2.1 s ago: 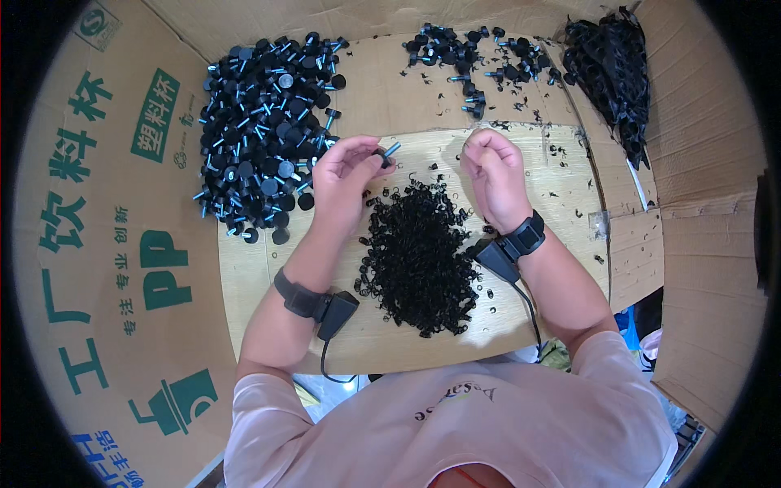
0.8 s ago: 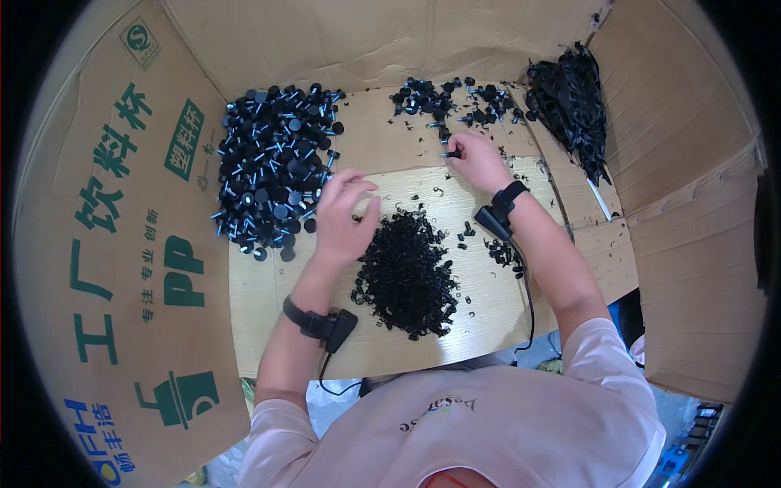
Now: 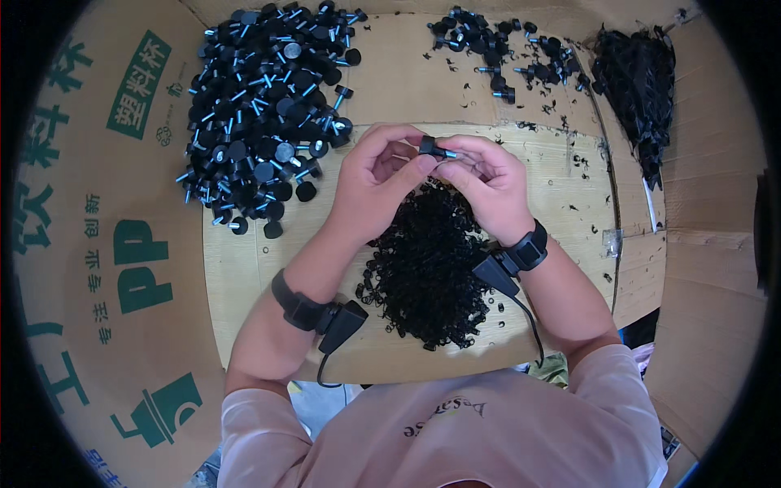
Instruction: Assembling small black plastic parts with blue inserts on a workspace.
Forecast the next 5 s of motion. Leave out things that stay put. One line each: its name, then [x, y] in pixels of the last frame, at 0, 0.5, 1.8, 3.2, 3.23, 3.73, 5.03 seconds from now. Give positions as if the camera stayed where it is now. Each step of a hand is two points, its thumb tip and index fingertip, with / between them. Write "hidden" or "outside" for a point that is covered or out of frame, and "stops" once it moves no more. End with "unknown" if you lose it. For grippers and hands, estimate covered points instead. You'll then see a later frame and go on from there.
black knob with blue threaded stud: [433, 149] [439, 159] [438, 167] [433, 178] [433, 179] [438, 179] [433, 161]
left hand: [432, 167]/[425, 139] [435, 168]/[431, 149] [429, 179]/[427, 156] [422, 167]/[420, 167] [423, 168]/[420, 168] [428, 178]/[430, 166] [426, 170]/[428, 151]
right hand: [446, 169]/[442, 142] [445, 161]/[447, 151] [451, 159]/[446, 167] [440, 177]/[438, 183] [440, 178]/[441, 185] [441, 179]/[452, 190] [441, 171]/[436, 159]

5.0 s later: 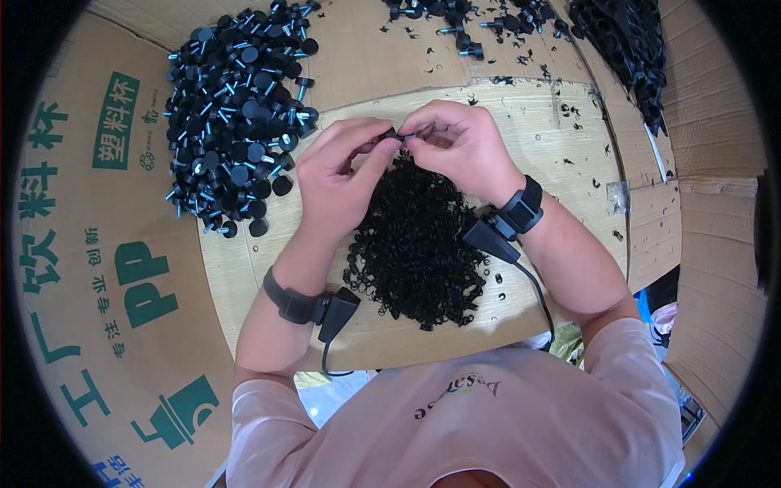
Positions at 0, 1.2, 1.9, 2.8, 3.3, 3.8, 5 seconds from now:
black knob with blue threaded stud: [393, 135] [398, 142] [384, 122] [390, 118] [272, 97] [170, 123] hidden
black knob with blue threaded stud: [473, 51] [473, 51] [473, 51] [473, 51] [473, 51] [473, 51] [424, 114]
left hand: [390, 146]/[389, 126] [395, 157]/[395, 125] [386, 140]/[377, 113] [395, 136]/[376, 110] [285, 104]/[265, 88] [178, 117]/[166, 115] [416, 135]/[401, 106]
right hand: [409, 144]/[402, 133] [412, 130]/[405, 130] [718, 91]/[708, 79] [408, 120]/[403, 118] [439, 175]/[435, 166] [444, 221]/[423, 232] [430, 124]/[422, 105]

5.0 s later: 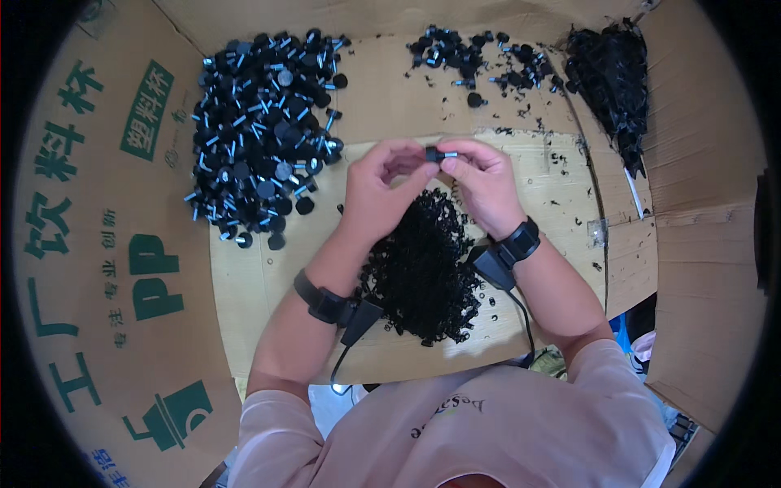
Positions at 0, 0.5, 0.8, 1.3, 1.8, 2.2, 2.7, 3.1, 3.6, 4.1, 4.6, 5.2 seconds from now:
black knob with blue threaded stud: [437, 155] [424, 158] [416, 162] [420, 168] [430, 168] [422, 162] [419, 152] [423, 155] [421, 151] [425, 164] [429, 172] [418, 169]
left hand: [431, 172]/[420, 146] [416, 143]/[419, 157] [413, 136]/[407, 173] [422, 147]/[413, 173] [429, 167]/[422, 163] [426, 175]/[430, 152] [415, 162]/[413, 138] [418, 169]/[423, 145] [414, 161]/[417, 137] [419, 171]/[428, 154] [420, 178]/[433, 166] [409, 175]/[430, 166]
right hand: [443, 165]/[438, 147] [437, 168]/[434, 150] [433, 172]/[428, 155] [433, 176]/[430, 165] [437, 173]/[434, 169] [438, 166]/[431, 158] [439, 165]/[432, 149] [437, 163]/[433, 146] [438, 164]/[431, 149] [438, 173]/[434, 171] [446, 169]/[439, 174] [435, 171]/[427, 166]

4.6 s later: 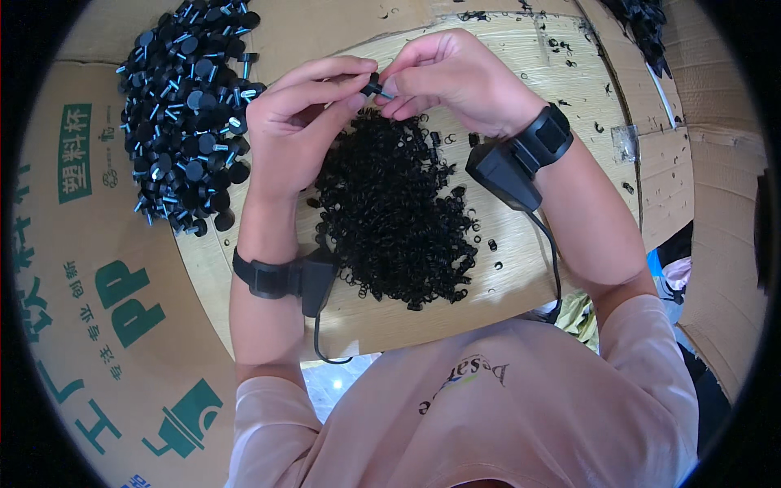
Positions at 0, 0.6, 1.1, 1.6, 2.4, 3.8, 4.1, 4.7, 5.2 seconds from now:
black knob with blue threaded stud: [375, 87] [362, 87] [357, 79] [358, 68] [356, 71] [361, 62] [365, 71] [369, 71] [373, 76]
left hand: [359, 98]/[369, 77] [345, 98]/[365, 79] [341, 95]/[356, 68] [362, 90]/[352, 53] [352, 89]/[350, 51] [360, 82]/[354, 43] [367, 86]/[368, 55] [360, 80]/[361, 47] [364, 90]/[366, 60]
right hand: [391, 76]/[386, 86] [380, 84]/[373, 80] [379, 72]/[366, 70] [382, 70]/[375, 62] [377, 78]/[368, 67] [382, 71]/[378, 64] [382, 73]/[379, 77] [387, 60]/[370, 70] [387, 65]/[372, 71]

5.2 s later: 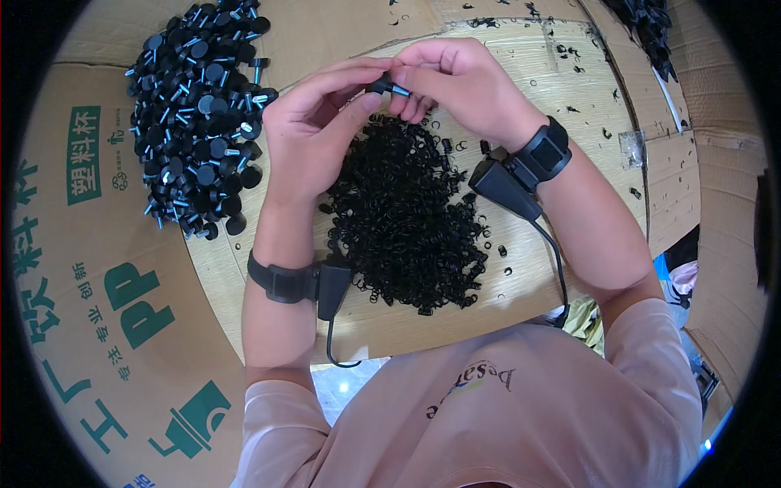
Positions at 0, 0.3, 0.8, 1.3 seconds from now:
black knob with blue threaded stud: [384, 84] [360, 71] [330, 62] [387, 87]
left hand: [375, 99]/[377, 68] [356, 90]/[346, 58] [331, 83]/[315, 56] [368, 98]/[366, 64]
right hand: [398, 74]/[382, 79] [387, 76]/[372, 82] [491, 6]/outside unknown

